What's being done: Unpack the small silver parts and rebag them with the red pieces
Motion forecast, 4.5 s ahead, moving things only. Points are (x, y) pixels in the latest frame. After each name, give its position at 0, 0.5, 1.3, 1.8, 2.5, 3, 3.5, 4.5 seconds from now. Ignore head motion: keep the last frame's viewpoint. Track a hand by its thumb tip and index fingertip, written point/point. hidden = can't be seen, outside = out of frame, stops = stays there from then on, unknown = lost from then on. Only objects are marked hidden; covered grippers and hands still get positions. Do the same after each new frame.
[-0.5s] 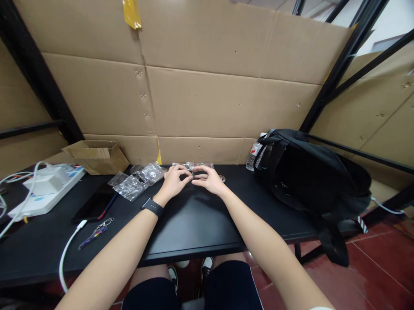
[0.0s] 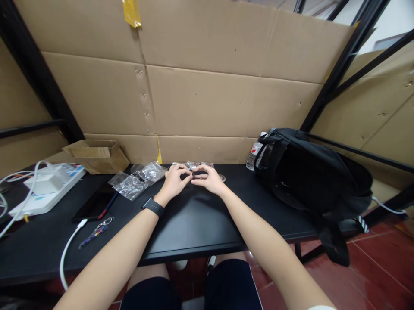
round silver disc: (195, 174) (195, 174) (197, 190) stops
round silver disc: hidden hidden hidden (219, 179) (202, 171) (197, 171) stops
small red piece: (191, 176) (194, 175) (196, 185) stops
small red piece: hidden hidden hidden (179, 184) (190, 173) (192, 173) stops
left hand: (191, 176)/(192, 177) (193, 176)/(193, 176) (197, 185)/(197, 186) (179, 184)/(179, 184) (190, 174)/(191, 174) (192, 172)/(192, 173) stops
right hand: (192, 183)/(195, 173) (195, 176)/(196, 179) (212, 177)/(212, 171) (219, 183)/(217, 176) (199, 179)/(198, 166) (193, 181)/(194, 167) (192, 178)/(197, 176) (197, 177)/(197, 180)

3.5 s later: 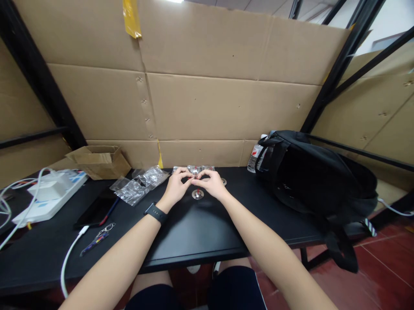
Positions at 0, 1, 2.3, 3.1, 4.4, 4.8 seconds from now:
round silver disc: (198, 195) (198, 195) (197, 194) (206, 167) (201, 175) (204, 172)
round silver disc: (195, 176) (196, 177) (191, 185) (192, 178) (199, 174) (202, 172)
small red piece: (198, 192) (198, 192) (197, 190) (209, 167) hidden hidden
left hand: (194, 178)/(195, 178) (193, 176)/(195, 176) (188, 182)/(188, 184) (190, 180)/(189, 181) (167, 177)/(163, 176) (166, 170)/(165, 172)
right hand: (193, 182)/(198, 180) (198, 181)/(198, 184) (197, 195)/(196, 192) (208, 167)/(207, 169) (197, 180)/(197, 170) (201, 175)/(201, 167)

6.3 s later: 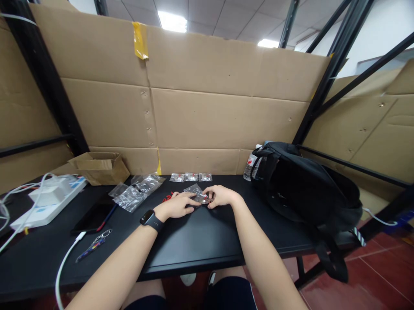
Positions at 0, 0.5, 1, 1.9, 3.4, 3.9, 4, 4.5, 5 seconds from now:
small clear zip bag: (195, 193) (196, 194) (195, 193) (196, 189) (195, 190) (194, 189) (195, 187) (195, 182) (197, 190)
left hand: (193, 210)/(202, 206) (193, 209)/(202, 206) (193, 211)/(201, 207) (192, 211)/(198, 207) (187, 191)/(190, 186) (188, 191)/(191, 191) (189, 188)/(191, 189) (190, 181)/(190, 176) (172, 187)/(175, 186)
right hand: (210, 209)/(203, 199) (207, 208)/(204, 202) (202, 205)/(204, 199) (197, 192)/(199, 186) (205, 191)/(199, 187) (198, 193)/(196, 192) (199, 189)/(196, 190) (200, 181)/(199, 176) (202, 190)/(201, 185)

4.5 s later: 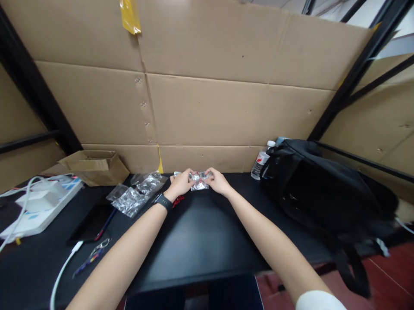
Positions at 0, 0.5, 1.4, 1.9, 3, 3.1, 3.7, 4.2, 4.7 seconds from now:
round silver disc: hidden hidden hidden (224, 190) (224, 191) (223, 189) (211, 185) (203, 190) (201, 191)
small red piece: hidden hidden hidden hidden (175, 184) (176, 183) (188, 192) (197, 190) (198, 190)
small clear zip bag: (200, 182) (202, 191) (199, 193) (189, 180) (196, 178) stops
left hand: (194, 181)/(195, 176) (175, 187)/(179, 186) (180, 188)/(182, 186) (176, 193)/(178, 191) (173, 186)/(174, 186) (174, 186)/(175, 185) (189, 192)/(189, 188) (196, 190)/(197, 189) (199, 191)/(199, 192)
right hand: (205, 181)/(205, 176) (208, 191)/(206, 184) (204, 198)/(199, 192) (193, 182)/(188, 178) (223, 195)/(220, 189) (223, 196)/(220, 189) (210, 194)/(208, 182) (202, 201)/(202, 185) (201, 202)/(204, 188)

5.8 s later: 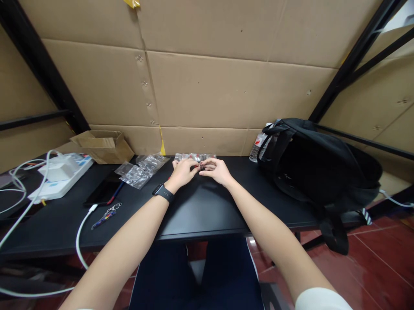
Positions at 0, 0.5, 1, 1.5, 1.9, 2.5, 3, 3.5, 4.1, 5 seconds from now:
round silver disc: (201, 166) (202, 168) (200, 168) (200, 172) (204, 177) stops
round silver disc: hidden hidden hidden hidden hidden (222, 170) (210, 161) (202, 162) stops
small red piece: (198, 167) hidden hidden hidden (206, 174) stops
left hand: (198, 168)/(200, 169) (200, 168)/(200, 171) (197, 165)/(200, 163) (197, 169)/(199, 164) (181, 172)/(181, 173) (193, 169)/(193, 167) (198, 166)/(198, 166) (199, 164)/(200, 164) (199, 163)/(198, 164) (201, 167)/(201, 158)
right hand: (200, 175)/(203, 166) (200, 167)/(204, 170) (203, 168)/(203, 170) (204, 169)/(204, 171) (207, 171)/(209, 172) (222, 174)/(220, 169) (208, 169)/(208, 159) (200, 171)/(203, 162) (202, 165)/(202, 164) (204, 166)/(204, 168)

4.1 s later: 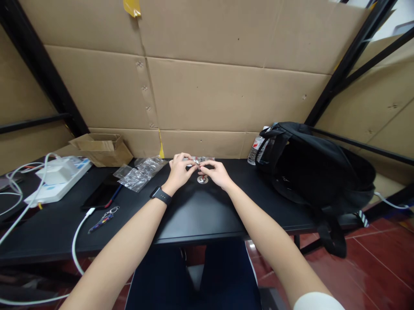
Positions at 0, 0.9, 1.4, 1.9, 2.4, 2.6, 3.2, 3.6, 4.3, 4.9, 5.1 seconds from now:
round silver disc: (202, 180) (202, 180) (202, 180) (202, 180) (205, 180) (204, 180) (201, 168) (201, 170) (206, 167) (212, 162) (218, 161)
round silver disc: (199, 165) (200, 166) (192, 176) (193, 182) (190, 183) (195, 177) (198, 168) (199, 170) (205, 167) (211, 162) (216, 161)
small red piece: (202, 177) (202, 177) (202, 177) (204, 178) (208, 178) (206, 178) (204, 169) (204, 171) (209, 168) (216, 163) (221, 162)
small red piece: (197, 165) (198, 166) (195, 176) (191, 178) (189, 179) (192, 177) (196, 169) (197, 171) (200, 168) (208, 163) (213, 161)
small clear zip bag: hidden hidden hidden hidden hidden hidden hidden hidden (160, 163) (181, 153) (203, 173)
left hand: (197, 166)/(197, 167) (199, 170)/(199, 161) (196, 182)/(195, 175) (194, 181)/(194, 178) (189, 181)/(190, 182) (193, 177)/(192, 179) (199, 169)/(198, 171) (199, 169)/(198, 171) (165, 170)/(160, 166) (185, 162)/(187, 162) (203, 178)/(203, 180)
right hand: (201, 168)/(201, 167) (203, 168)/(203, 170) (207, 166)/(207, 167) (206, 180)/(200, 179) (209, 179)/(208, 180) (206, 177)/(207, 180) (202, 167)/(203, 169) (201, 171)/(199, 164) (203, 172)/(203, 162) (210, 165)/(212, 157) (214, 165)/(216, 157)

